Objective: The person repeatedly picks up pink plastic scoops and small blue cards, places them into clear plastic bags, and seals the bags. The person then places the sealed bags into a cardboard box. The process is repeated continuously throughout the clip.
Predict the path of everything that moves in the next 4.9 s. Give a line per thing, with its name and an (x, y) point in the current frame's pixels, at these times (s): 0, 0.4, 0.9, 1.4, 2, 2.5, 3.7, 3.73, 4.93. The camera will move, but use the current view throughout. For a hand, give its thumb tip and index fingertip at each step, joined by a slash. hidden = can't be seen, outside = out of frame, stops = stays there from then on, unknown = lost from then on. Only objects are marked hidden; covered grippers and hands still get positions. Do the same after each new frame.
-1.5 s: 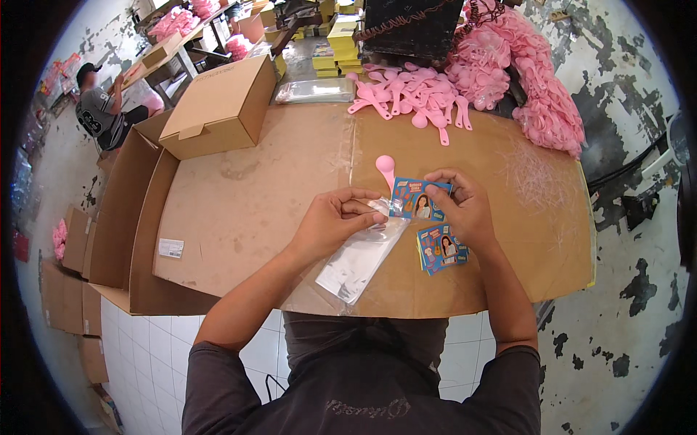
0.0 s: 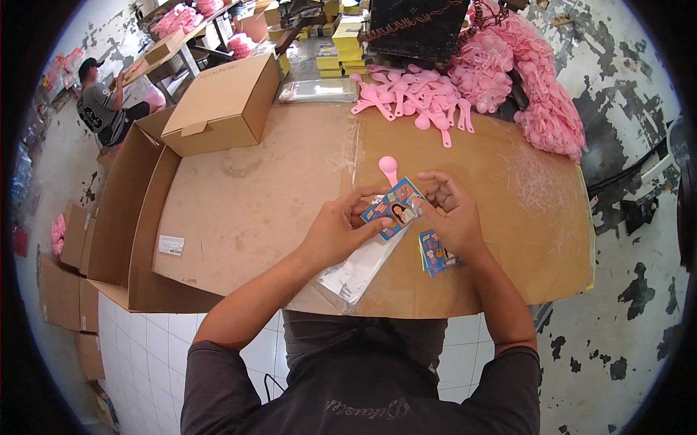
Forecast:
blue picture card with yellow back: (392, 208) (373, 237) (372, 232) (373, 235) (380, 239) (382, 246) (393, 251) (394, 251) (386, 232)
pink plastic scoop: (391, 173) (391, 178) (418, 177) (420, 201) (385, 237) (387, 248) hidden hidden (373, 247)
clear plastic bag: (365, 249) (365, 250) (364, 248) (365, 248) (367, 251) (372, 255) (388, 251) (389, 251) (381, 236)
thin adhesive backing strip: hidden hidden hidden hidden hidden hidden (390, 208) (391, 209) (441, 190)
left hand: (387, 222)/(387, 193) (385, 224)/(388, 195) (383, 218)/(385, 190) (386, 225)/(387, 193) (391, 229)/(397, 202) (385, 231)/(401, 201) (397, 220)/(400, 191) (398, 221)/(401, 188) (388, 205)/(393, 177)
right hand: (417, 200)/(413, 188) (410, 206)/(397, 203) (435, 185)/(432, 180) (440, 191)/(431, 192) (415, 214)/(388, 190) (407, 236)/(402, 227) (422, 200)/(425, 188) (418, 201)/(419, 189) (472, 184)/(478, 191)

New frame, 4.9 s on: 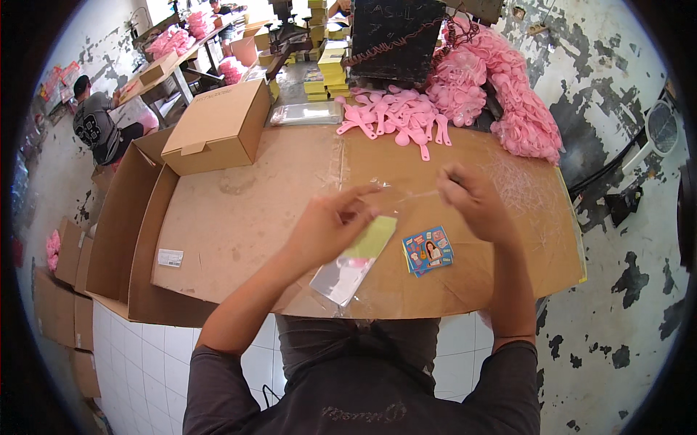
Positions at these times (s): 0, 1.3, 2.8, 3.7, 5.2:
blue picture card with yellow back: (371, 237) (374, 230) (377, 227) (350, 198) hidden
pink plastic scoop: (360, 252) (373, 247) (380, 247) (349, 225) hidden
clear plastic bag: (367, 239) (373, 231) (377, 232) (349, 211) hidden
left hand: (372, 213)/(376, 188) (362, 204)/(367, 191) (359, 205)/(369, 202) (332, 198)/(335, 191) (237, 244)/(229, 228)
right hand: (446, 189)/(453, 194) (387, 209)/(380, 198) (395, 211)/(387, 196) (394, 208)/(386, 194) (385, 126)/(396, 109)

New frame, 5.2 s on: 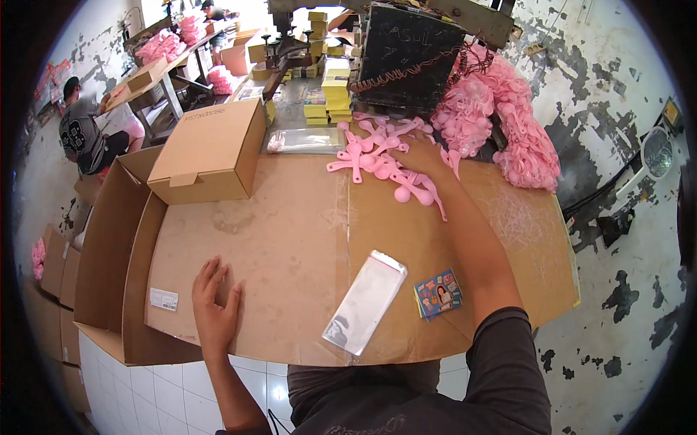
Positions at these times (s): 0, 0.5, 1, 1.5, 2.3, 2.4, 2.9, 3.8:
pile of pink plastic scoops: (390, 156) (398, 188) (407, 198) stops
blue picture card with yellow back: (439, 294) (439, 294) (436, 289) (407, 267) (415, 269) (419, 263) (421, 261) (379, 292)
left hand: (237, 288)/(226, 271) (238, 286)/(228, 269) (364, 276)/(351, 263) (360, 268)/(352, 264) (385, 284)/(382, 247) (385, 283)/(382, 245) (387, 282)/(383, 241) (382, 277)/(379, 242)
right hand: (388, 156)/(398, 137) (399, 201)/(397, 177) (444, 283)/(440, 268) (413, 261)/(407, 250) (421, 258)/(416, 247) (422, 257)/(418, 245) (421, 258)/(418, 246) (402, 279)/(396, 263)

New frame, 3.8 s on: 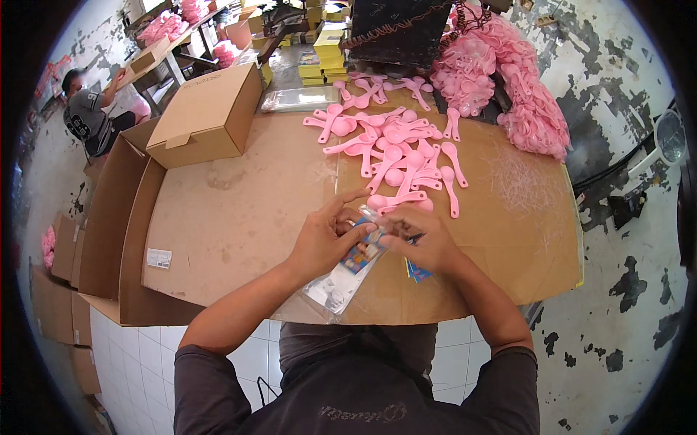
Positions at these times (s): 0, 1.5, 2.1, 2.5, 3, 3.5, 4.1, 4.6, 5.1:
blue picture card with yellow back: (364, 246) (363, 258) (373, 247) (384, 238) (364, 269) (356, 251) (376, 248) stops
clear plastic bag: (347, 263) (355, 263) (365, 245) (379, 235) (361, 267) (356, 246) (376, 244) stops
pink plastic scoop: (413, 207) (395, 231) (373, 239) (382, 223) hidden hidden hidden hidden hidden
left hand: (368, 230)/(366, 193) (375, 240)/(381, 224) (366, 227)/(378, 198) (376, 228)/(383, 190) (371, 225)/(376, 194) (354, 210)/(359, 182) (373, 207)/(377, 183) (362, 211)/(370, 199) (357, 213)/(368, 203)
right hand: (390, 233)/(384, 216) (412, 229)/(391, 199) (393, 228)/(387, 222) (399, 203)/(394, 187) (384, 208)/(383, 191) (529, 176)/(527, 178) (408, 211)/(398, 189) (390, 213)/(385, 202) (406, 210)/(395, 206)

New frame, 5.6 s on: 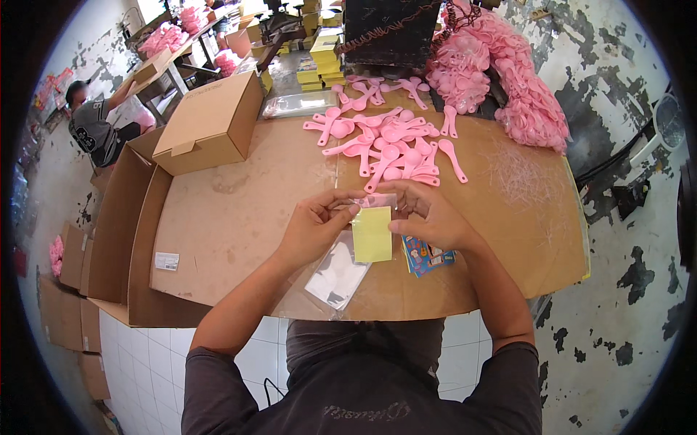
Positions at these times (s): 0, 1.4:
clear plastic bag: (339, 274) (351, 256)
left hand: (357, 209)/(364, 195) (356, 221)/(348, 215)
right hand: (393, 218)/(381, 191) (433, 235)/(429, 224)

